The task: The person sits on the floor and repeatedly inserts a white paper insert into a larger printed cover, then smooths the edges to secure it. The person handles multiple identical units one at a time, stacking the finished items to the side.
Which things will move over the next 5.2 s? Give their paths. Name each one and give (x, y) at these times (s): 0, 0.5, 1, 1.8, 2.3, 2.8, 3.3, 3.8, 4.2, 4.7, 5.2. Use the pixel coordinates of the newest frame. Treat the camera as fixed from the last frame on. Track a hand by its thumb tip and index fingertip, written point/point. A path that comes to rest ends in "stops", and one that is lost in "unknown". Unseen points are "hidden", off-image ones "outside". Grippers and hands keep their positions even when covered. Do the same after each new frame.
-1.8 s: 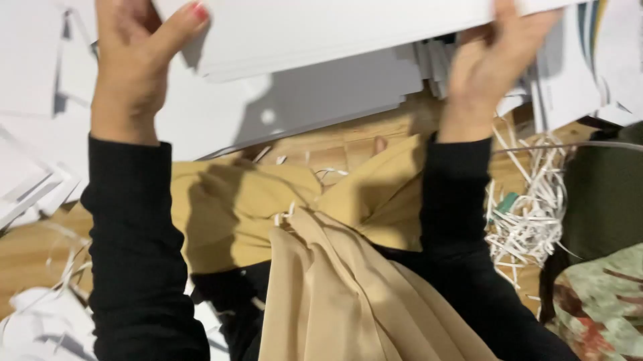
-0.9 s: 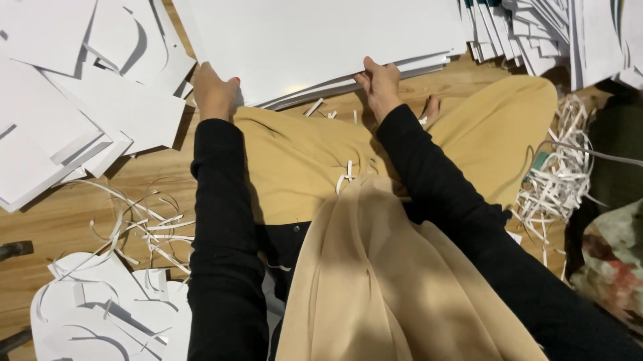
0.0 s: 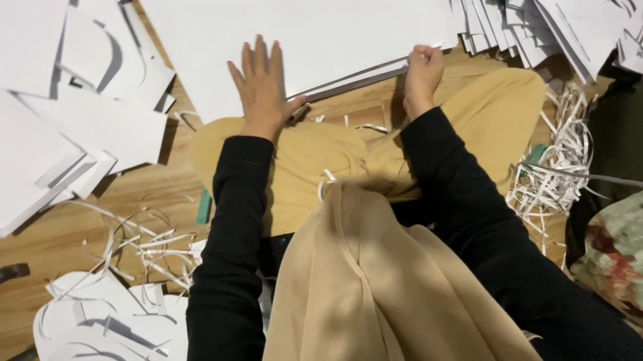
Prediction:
stack of large white covers: (296, 42) (270, 11) (285, 1) (290, 2) (271, 15) stops
left hand: (305, 98)/(274, 42) (367, 78)/(364, 16) (387, 31)/outside outside (431, 57)/(426, 61) (392, 124)/(385, 125) (382, 128)/(377, 129) (382, 124)/(381, 123) (309, 132)/(307, 128) unknown
right hand: (416, 57)/(417, 51) (419, 22)/(440, 12) (388, 78)/(390, 17) (393, 55)/(383, 7) (391, 42)/(386, 15) (397, 99)/(395, 66) (376, 110)/(384, 90) (374, 109)/(380, 93) (400, 98)/(406, 109) (367, 126)/(369, 131) (387, 120)/(384, 125)

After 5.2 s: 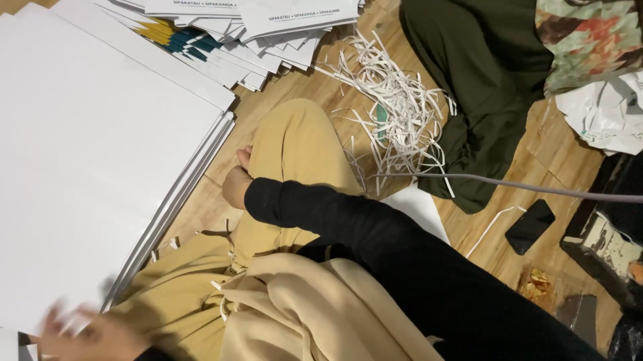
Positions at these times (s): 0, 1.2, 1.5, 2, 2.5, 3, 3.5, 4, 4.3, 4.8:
stack of large white covers: (90, 155) (90, 155) (90, 155) (108, 220) (111, 213) (114, 226) (116, 221) (104, 210) (123, 212) (123, 212)
left hand: (112, 308)/(101, 300) outside outside outside/(11, 340) (19, 311)/outside (60, 274)/outside (59, 276)/outside (129, 258)/(105, 260) (236, 230)/(233, 238) (234, 240)/(229, 250)
right hand: (239, 190)/(244, 192) (215, 227)/(229, 217) (214, 224)/(228, 216) (178, 115)/(183, 110) (174, 126)/(182, 106) (170, 150)/(163, 98) (165, 153)/(165, 98) (166, 178)/(170, 169) (236, 219)/(246, 212) (242, 213)/(246, 209)

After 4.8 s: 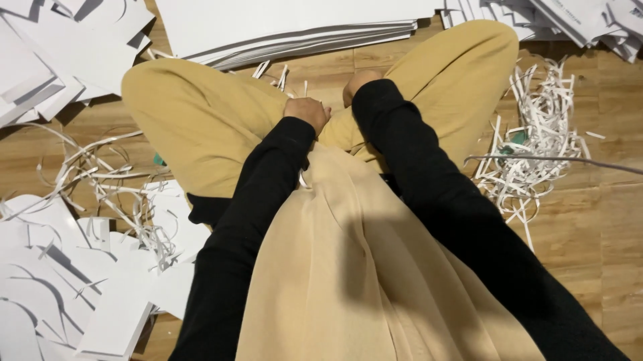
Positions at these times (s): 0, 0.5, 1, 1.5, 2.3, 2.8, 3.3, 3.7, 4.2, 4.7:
stack of large white covers: (291, 22) (291, 22) (291, 22) (291, 22) outside outside (284, 18) stops
left hand: (329, 108)/(314, 116) (298, 90)/(265, 67) (305, 98)/(292, 95) (312, 95)/(305, 97) (266, 24)/outside (294, 55)/(277, 43) (306, 95)/(277, 97) (303, 94)/(274, 107) (318, 90)/(289, 100) (316, 101)/(301, 98)
right hand: (354, 95)/(357, 98) (354, 99)/(362, 96) (345, 99)/(358, 96) (345, 69)/(353, 72) (394, 15)/outside (369, 42)/(378, 33) (334, 95)/(340, 86) (347, 87)/(352, 76) (366, 83)/(373, 72) (472, 23)/(478, 30)

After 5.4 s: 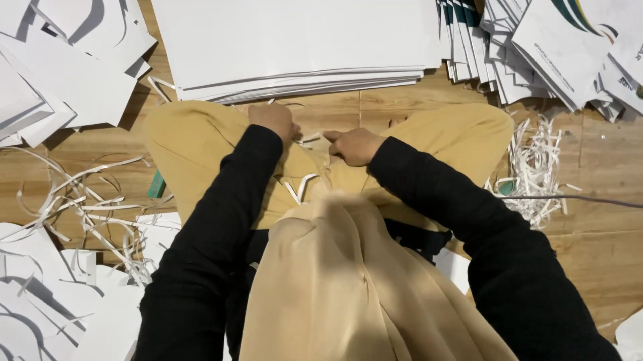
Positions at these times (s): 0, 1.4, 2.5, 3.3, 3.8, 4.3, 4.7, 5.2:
stack of large white covers: (296, 42) (299, 25) (301, 28) (308, 21) stops
white paper pocket insert: hidden hidden hidden outside (241, 18) (339, 29) (296, 21) (294, 31)
left hand: (296, 125)/(283, 127) (203, 43)/(160, 35) (283, 70)/(267, 37) outside (240, 54)/(222, 47) (319, 77)/(316, 91) (301, 75)/(302, 85) (302, 84)/(302, 82)
right hand: (340, 156)/(331, 156) (405, 34)/(423, 23) (401, 71)/(425, 42) (396, 58)/(404, 38) (376, 42)/(370, 36) (359, 50)/(358, 47) (331, 62)/(345, 36) (316, 82)/(316, 81)

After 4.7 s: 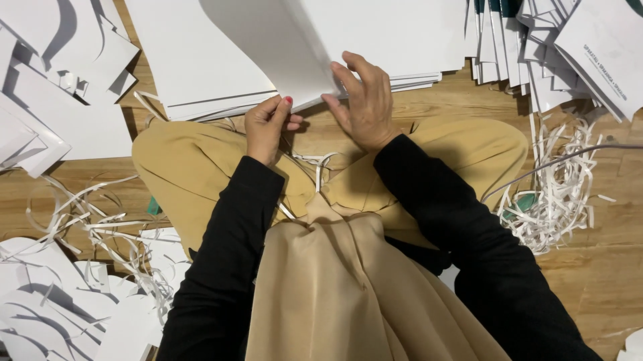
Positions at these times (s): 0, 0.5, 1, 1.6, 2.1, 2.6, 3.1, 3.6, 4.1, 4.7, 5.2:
white paper pocket insert: (281, 42) (281, 50) (278, 50) (281, 50) (286, 49) (286, 48) (293, 49) (290, 49) (292, 49) stops
left hand: (291, 99)/(292, 110) (294, 105)/(296, 99) (293, 111)/(294, 102) (295, 112)/(296, 102) (294, 114)/(295, 102) (295, 114)/(295, 102) (297, 112)/(298, 101) (294, 116)/(284, 90) stops
right hand: (323, 90)/(336, 66) (305, 115)/(306, 112) (304, 116)/(305, 114) (303, 120)/(305, 115) (307, 119)/(306, 112) (306, 121)/(306, 115) (311, 118)/(310, 115) (307, 120)/(309, 118) stops

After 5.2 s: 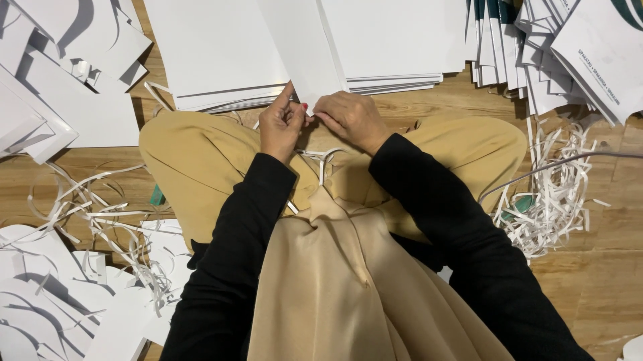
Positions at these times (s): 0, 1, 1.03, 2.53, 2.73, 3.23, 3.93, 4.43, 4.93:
white paper pocket insert: (304, 45) (309, 47) (309, 47) (294, 43) (297, 40) (353, 37) (402, 28) (394, 38) (392, 42)
white adhesive backing strip: (310, 113) (312, 121) (312, 121) (624, 138) hidden hidden hidden hidden hidden
left hand: (301, 107)/(290, 81) (303, 110)/(294, 83) (303, 110)/(294, 83) (298, 101)/(294, 92) (298, 97)/(292, 87) (347, 84)/(340, 65) (330, 45)/(329, 51) (336, 59)/(327, 67) (332, 67)/(326, 73)
right hand: (316, 113)/(316, 111) (315, 117)/(318, 113) (316, 117)/(318, 113) (637, 162)/(622, 135) (620, 148)/(613, 148) (395, 82)/(408, 82) (470, 39)/(473, 49) (454, 49)/(463, 56) (450, 52)/(461, 57)

